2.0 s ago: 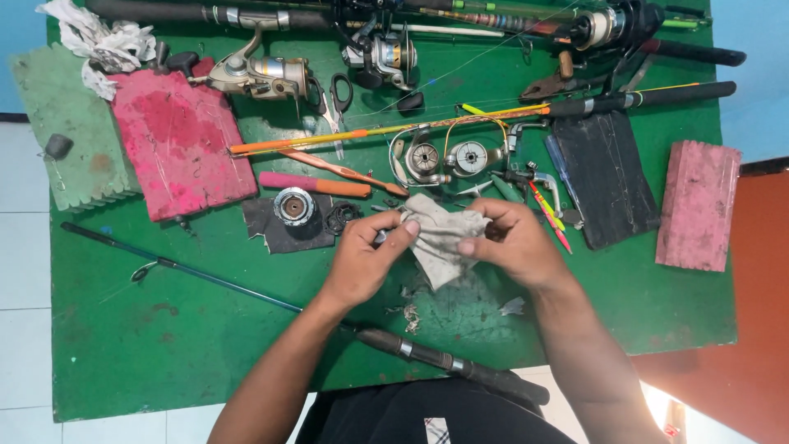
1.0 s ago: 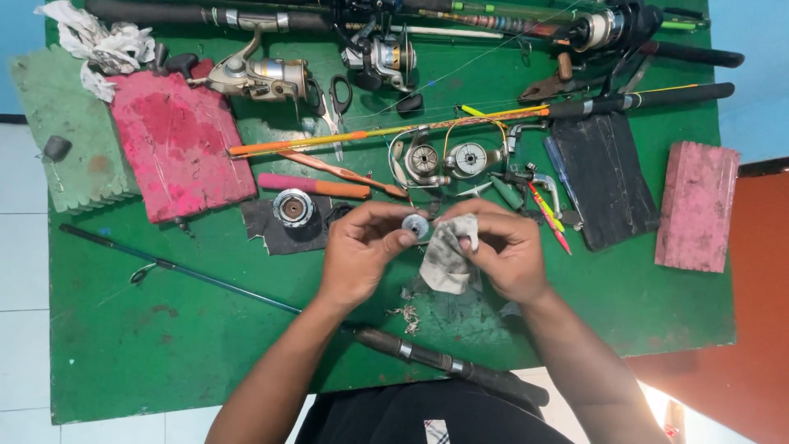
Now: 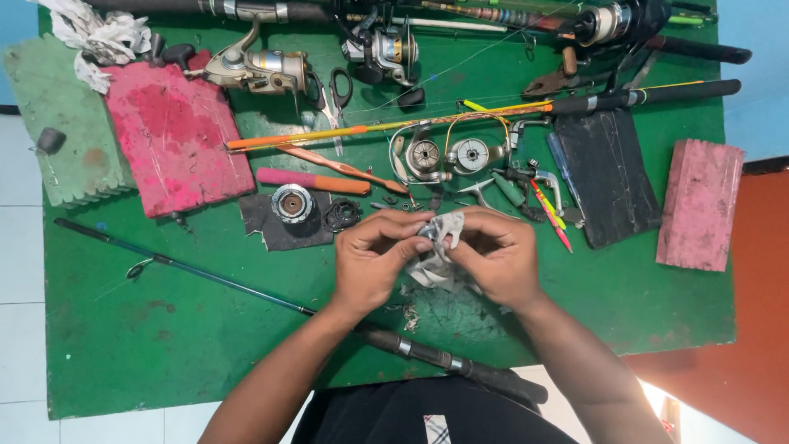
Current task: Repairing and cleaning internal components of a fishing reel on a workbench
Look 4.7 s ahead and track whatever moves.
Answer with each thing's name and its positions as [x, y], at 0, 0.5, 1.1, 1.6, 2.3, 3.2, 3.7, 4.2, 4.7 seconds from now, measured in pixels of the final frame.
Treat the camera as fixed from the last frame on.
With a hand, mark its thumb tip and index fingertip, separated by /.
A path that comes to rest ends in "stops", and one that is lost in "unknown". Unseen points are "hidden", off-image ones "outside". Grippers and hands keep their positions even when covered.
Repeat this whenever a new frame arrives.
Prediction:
left hand: [436, 242]/[423, 234] [443, 251]/[431, 245] [429, 239]/[420, 238] [429, 241]/[416, 244] [428, 232]/[418, 236] [430, 230]/[422, 233] [420, 223]/[419, 222] [408, 214]/[418, 214] [420, 217]/[419, 209]
right hand: [437, 237]/[446, 234] [452, 234]/[451, 234] [439, 242]/[440, 229] [439, 235]/[438, 227] [442, 232]/[441, 221] [442, 223]/[442, 217] [445, 206]/[441, 217] [444, 210]/[435, 217] [444, 211]/[436, 211]

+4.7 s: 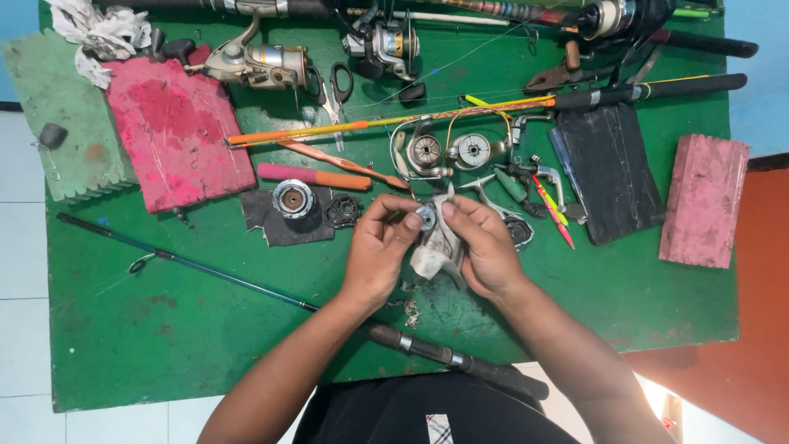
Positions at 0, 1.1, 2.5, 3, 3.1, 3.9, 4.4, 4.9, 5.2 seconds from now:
small silver reel gear with shaft: [424, 218] [424, 206] [424, 225] [421, 213] [426, 214] [437, 222] [437, 227] [426, 215] [436, 226]
left hand: [420, 213]/[419, 204] [434, 223]/[427, 193] [413, 235]/[435, 198] [414, 216]/[411, 193] [422, 220]/[418, 197] [430, 225]/[429, 212] [434, 225]/[439, 215] [426, 223]/[416, 197] [437, 235]/[427, 216]
right hand: [444, 207]/[436, 207] [444, 204]/[439, 206] [441, 221]/[439, 219] [447, 211]/[446, 204] [449, 211]/[445, 203] [445, 222]/[447, 217] [441, 216]/[450, 223] [441, 215]/[442, 214] [448, 212]/[447, 229]

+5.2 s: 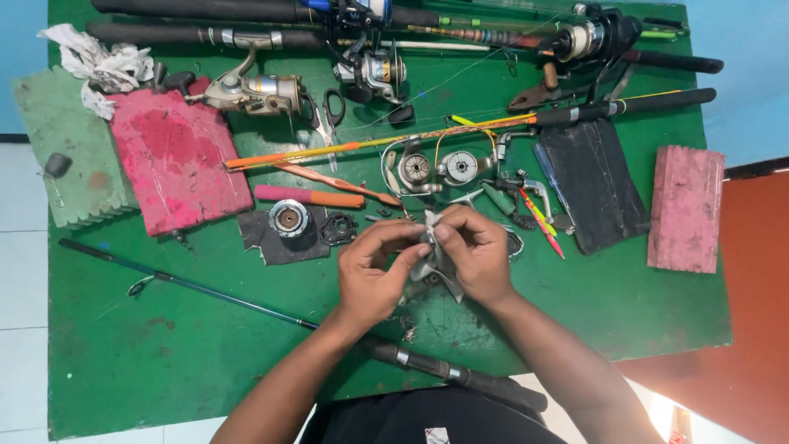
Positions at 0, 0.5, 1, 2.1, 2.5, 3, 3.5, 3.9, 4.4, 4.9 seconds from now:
left hand: [429, 245]/[418, 228] [418, 245]/[405, 231] [416, 249]/[420, 237] [416, 240]/[409, 212] [429, 246]/[426, 232] [423, 240]/[421, 226] [421, 236]/[422, 218] [420, 235]/[423, 219] [425, 238]/[415, 204] [423, 241]/[427, 233]
right hand: [438, 223]/[438, 240] [435, 233]/[440, 240] [431, 241]/[434, 240] [436, 238]/[438, 232] [441, 234]/[446, 231] [438, 232]/[442, 230] [433, 239]/[438, 224] [437, 237]/[441, 223] [434, 220]/[436, 214] [442, 233]/[442, 220]

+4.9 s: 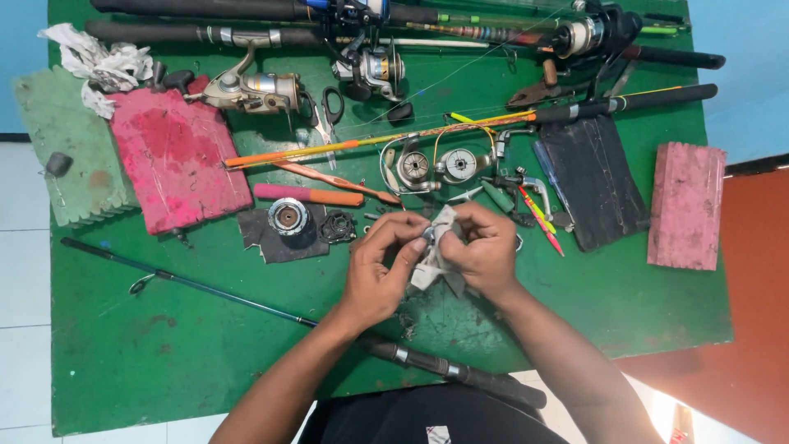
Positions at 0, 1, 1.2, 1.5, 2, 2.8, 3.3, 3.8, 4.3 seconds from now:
stained off-white cleaning rag: [435, 253] [442, 247] [442, 243] [442, 239] [438, 240] [430, 261] [431, 250] [451, 242] [436, 240]
small silver reel gear with shaft: [430, 233] [429, 235] [430, 232] [416, 224] [401, 218] [426, 248] [426, 251] [416, 236] [420, 238]
left hand: [421, 239]/[425, 231] [420, 239]/[420, 227] [422, 237]/[423, 218] [401, 225]/[410, 215] [383, 213]/[390, 203] [421, 251]/[419, 251] [421, 252]/[414, 249] [406, 239]/[404, 231] [412, 240]/[411, 229]
right hand: [440, 232]/[440, 219] [441, 214]/[435, 210] [444, 212]/[445, 210] [446, 206]/[450, 206] [440, 226]/[443, 221] [436, 247]/[426, 251] [429, 263]/[435, 245] [473, 214]/[456, 221] [446, 230]/[435, 234]

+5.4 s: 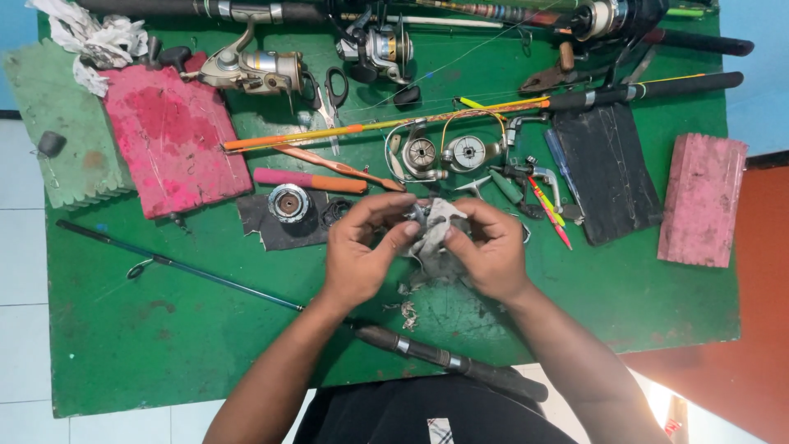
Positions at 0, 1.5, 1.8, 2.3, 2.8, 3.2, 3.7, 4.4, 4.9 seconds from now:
stained off-white cleaning rag: [436, 234] [440, 253] [434, 248] [432, 243] [427, 244] [431, 251] [449, 240] [444, 240] [436, 241]
small silver reel gear with shaft: [414, 218] [434, 245] [432, 237] [421, 221] [424, 228] [430, 233] [409, 215] [429, 226] [425, 220]
left hand: [417, 224]/[413, 196] [428, 245]/[432, 249] [422, 233]/[422, 229] [416, 222]/[413, 219] [421, 230]/[416, 223] [424, 238]/[421, 235] [396, 216]/[402, 209] [424, 234]/[421, 218] [424, 231]/[421, 211]
right hand: [442, 228]/[443, 218] [453, 245]/[445, 255] [442, 242]/[443, 238] [450, 217]/[438, 224] [431, 231]/[433, 216] [437, 239]/[433, 230] [470, 224]/[463, 209] [433, 227]/[438, 211] [443, 224]/[440, 212]

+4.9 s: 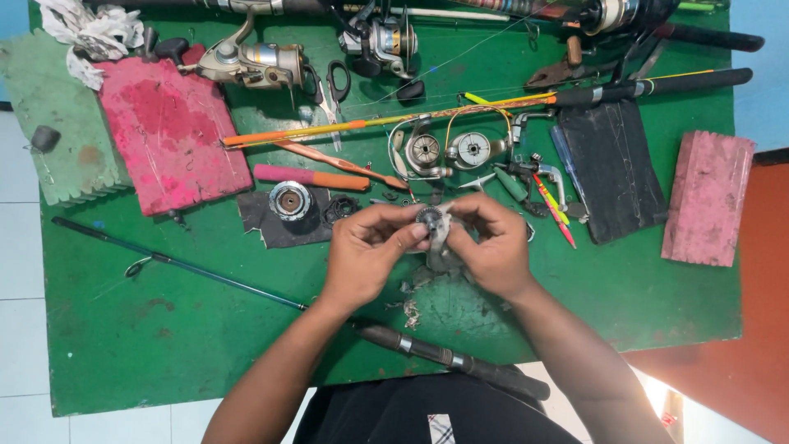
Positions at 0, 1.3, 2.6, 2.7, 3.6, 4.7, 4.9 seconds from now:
stained off-white cleaning rag: [441, 241] [440, 249] [445, 251] [446, 250] [454, 254] [457, 254] [461, 250]
small silver reel gear with shaft: [430, 220] [431, 233] [434, 234] [434, 235] [438, 238] [441, 236] [447, 245]
left hand: [429, 231]/[426, 209] [431, 237]/[436, 213] [432, 237]/[434, 215] [431, 238]/[438, 217] [438, 240]/[442, 220] [442, 241]/[445, 222] [448, 248]/[454, 229]
right hand: [448, 223]/[446, 211] [438, 222]/[440, 218] [443, 225]/[444, 215] [442, 232]/[445, 217] [442, 230]/[439, 219] [450, 222]/[442, 220] [455, 240]/[452, 229]

